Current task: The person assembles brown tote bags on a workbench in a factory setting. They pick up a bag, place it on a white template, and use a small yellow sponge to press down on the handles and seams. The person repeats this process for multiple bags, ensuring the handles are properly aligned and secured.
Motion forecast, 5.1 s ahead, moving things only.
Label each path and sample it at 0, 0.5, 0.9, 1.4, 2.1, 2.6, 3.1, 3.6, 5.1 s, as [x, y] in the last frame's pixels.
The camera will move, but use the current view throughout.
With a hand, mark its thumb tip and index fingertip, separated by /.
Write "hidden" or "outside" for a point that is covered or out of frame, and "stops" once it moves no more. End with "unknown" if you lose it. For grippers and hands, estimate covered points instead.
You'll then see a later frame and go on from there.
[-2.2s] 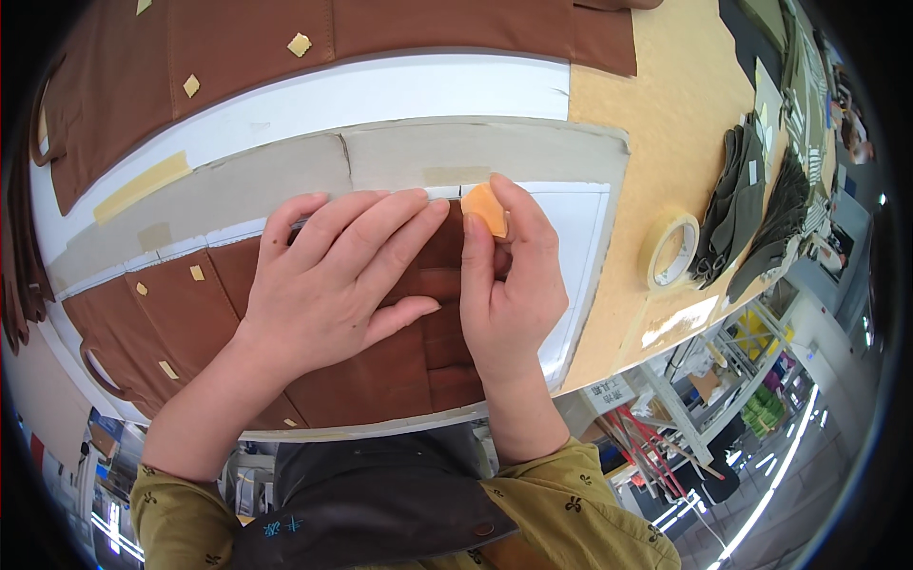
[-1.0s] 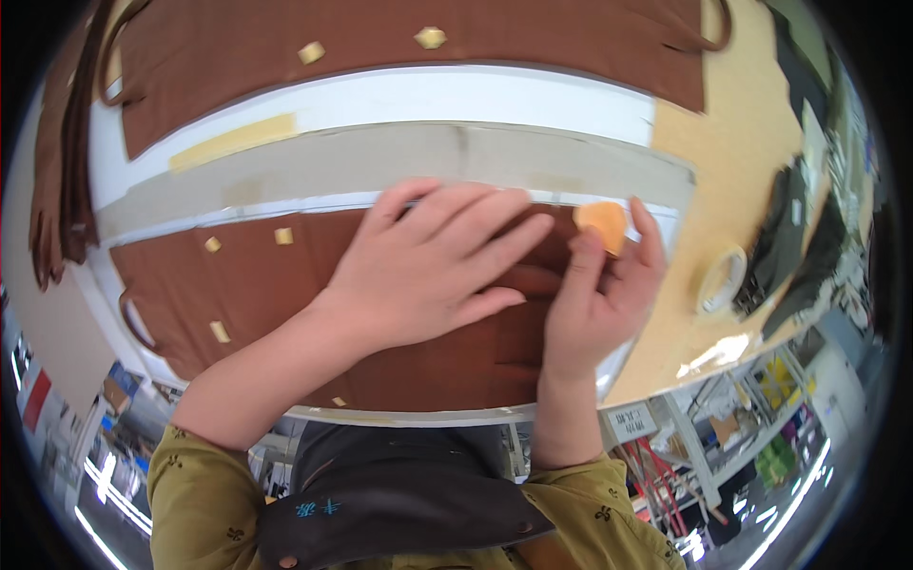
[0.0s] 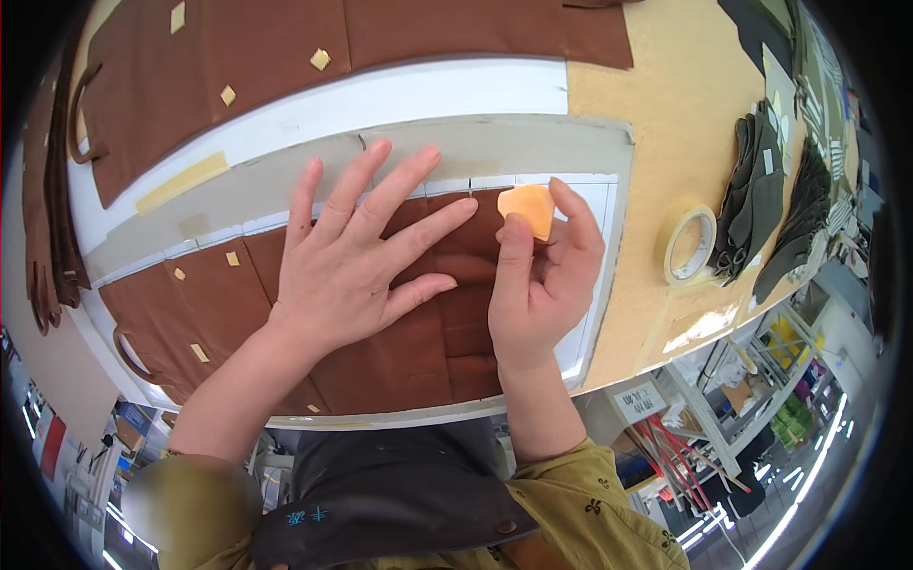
small flat yellow-orange tailor's chalk: [526, 209] [512, 214] [507, 216] [591, 289] [495, 437] [527, 398] [538, 399] [503, 403] [505, 399]
left hand: [448, 277]/[455, 206] [446, 275]/[461, 204] [447, 271]/[469, 197] [438, 260]/[450, 163] [404, 416]/[431, 413] [418, 387]/[450, 378] [413, 391]/[453, 386] [414, 391]/[453, 384] [352, 404]/[368, 391]
right hand: [510, 222]/[554, 182] [498, 231]/[536, 194] [492, 231]/[531, 193] [574, 298]/[587, 280] [490, 440]/[495, 426] [515, 398]/[526, 393] [524, 394]/[536, 395] [497, 393]/[509, 392] [500, 392]/[510, 389]

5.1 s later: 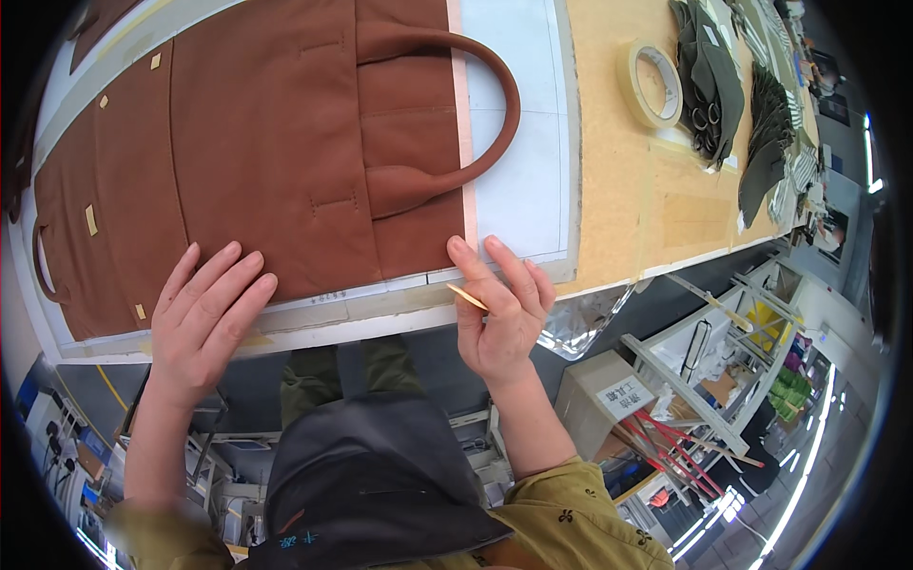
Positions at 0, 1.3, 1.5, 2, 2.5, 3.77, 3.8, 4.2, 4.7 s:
small flat yellow-orange tailor's chalk: [468, 298] [457, 306] [461, 307] [477, 308] [456, 295] [450, 294] [452, 296] [460, 297] [496, 274]
left hand: [247, 308]/[267, 278] [256, 315]/[271, 286] [263, 312]/[282, 288] [362, 323]/[404, 269] [372, 339]/[403, 270] [373, 340]/[400, 269] [373, 340]/[400, 269] [372, 339]/[401, 269] [385, 339]/[417, 262]
right hand: [459, 288]/[472, 279] [450, 291]/[463, 297] [454, 291]/[465, 296] [460, 296]/[476, 294] [436, 303]/[460, 277] [435, 299]/[459, 267] [435, 300]/[460, 268] [439, 302]/[464, 273] [497, 282]/[512, 248]

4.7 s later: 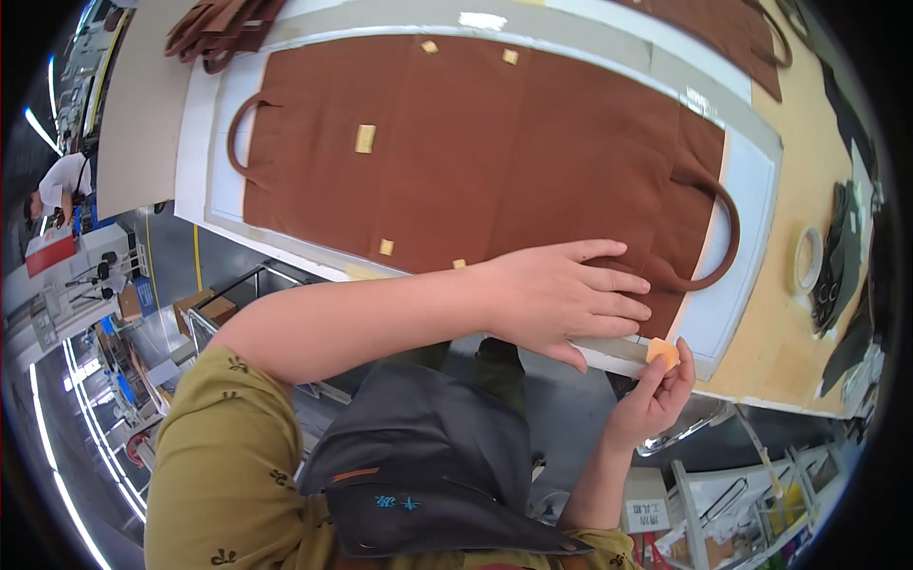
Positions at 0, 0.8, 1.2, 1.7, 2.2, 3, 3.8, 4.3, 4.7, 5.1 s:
small flat yellow-orange tailor's chalk: [662, 355] [410, 136] [339, 82] [335, 92] [335, 90] [335, 94] [334, 93] [332, 81] [310, 62] [308, 61]
left hand: [582, 368]/[632, 324] [286, 146]/[293, 101] [269, 136]/[277, 101] [261, 136]/[273, 107] [258, 137]/[277, 109] [259, 138]/[275, 111] [256, 133]/[274, 100] [271, 138]/[294, 90] stops
right hand: [661, 361]/[679, 341] [407, 142]/[432, 109] [334, 86]/[350, 63] [333, 97]/[344, 76] [333, 95]/[345, 72] [332, 102]/[344, 77] [333, 102]/[344, 76] [327, 90]/[344, 64] [308, 71]/[319, 45] [308, 69]/[317, 42]

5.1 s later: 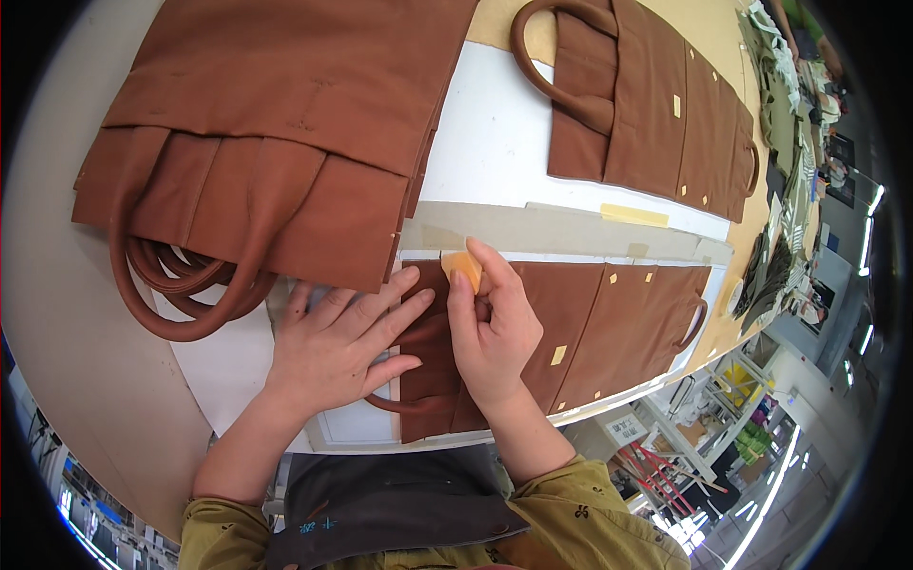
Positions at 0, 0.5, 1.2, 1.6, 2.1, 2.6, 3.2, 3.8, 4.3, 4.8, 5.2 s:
small flat yellow-orange tailor's chalk: [461, 269] [460, 269] [470, 269] [482, 277] [490, 376] [492, 374] [486, 406] [485, 403] [479, 421] [467, 433] [467, 414]
right hand: [454, 276]/[473, 244] [450, 275]/[468, 244] [455, 277]/[476, 245] [470, 286]/[491, 255] [486, 378]/[501, 358] [487, 379]/[504, 358] [480, 409]/[494, 394] [478, 405]/[492, 390] [466, 422]/[484, 410] [459, 431]/[477, 424] [460, 418]/[475, 402]

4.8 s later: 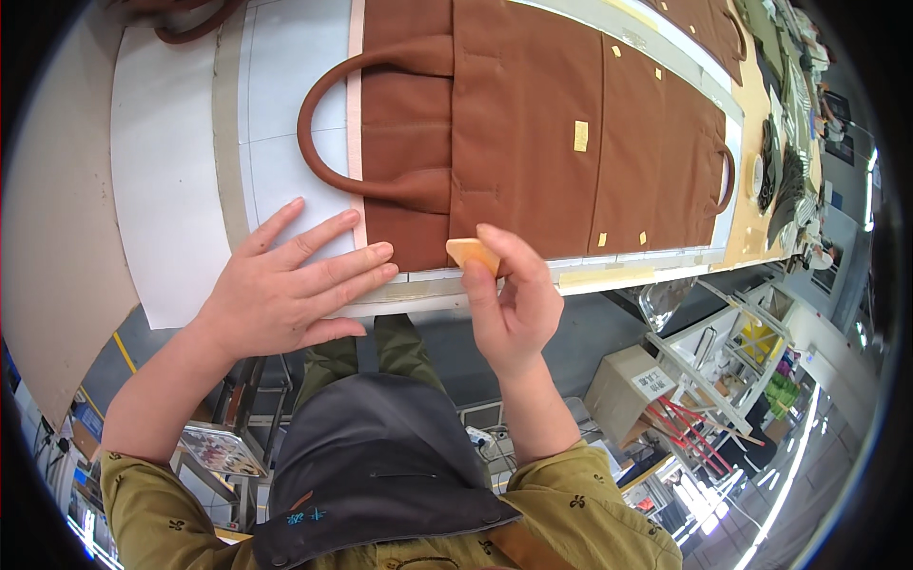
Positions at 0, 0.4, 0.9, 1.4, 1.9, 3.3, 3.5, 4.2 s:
small flat yellow-orange tailor's chalk: [474, 255] [470, 225] [471, 223] [467, 220] [467, 216] [436, 289] [434, 285] [432, 281]
right hand: [462, 259]/[486, 226] [461, 238]/[478, 197] [456, 234]/[478, 194] [453, 231]/[476, 194] [453, 228]/[475, 190] [426, 294]/[441, 263] [425, 289]/[440, 260] [424, 285]/[436, 257]

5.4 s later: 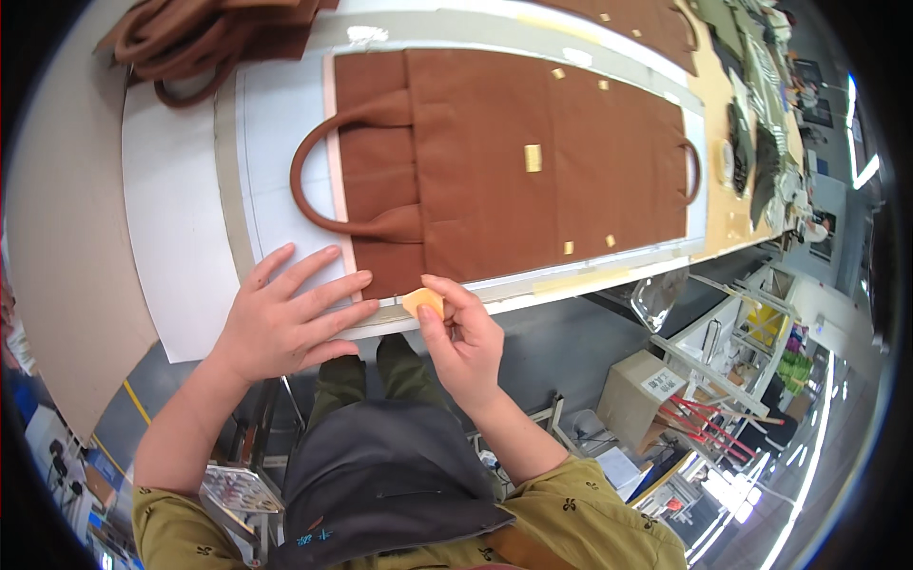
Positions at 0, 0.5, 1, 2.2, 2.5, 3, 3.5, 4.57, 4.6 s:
small flat yellow-orange tailor's chalk: [422, 302] [634, 208] [625, 90] [628, 120] [628, 119] stops
left hand: [353, 349]/[368, 304] [401, 245]/[426, 197] [497, 93]/[501, 56] [500, 87]/[483, 76] [503, 84]/[487, 74] [498, 85]/[481, 74] [492, 87]/[479, 74] [532, 148]/[535, 112] [532, 147]/[535, 112]
right hand: [419, 311]/[426, 277] [629, 214]/[637, 193] [622, 93]/[621, 83] [624, 119]/[625, 112] stops

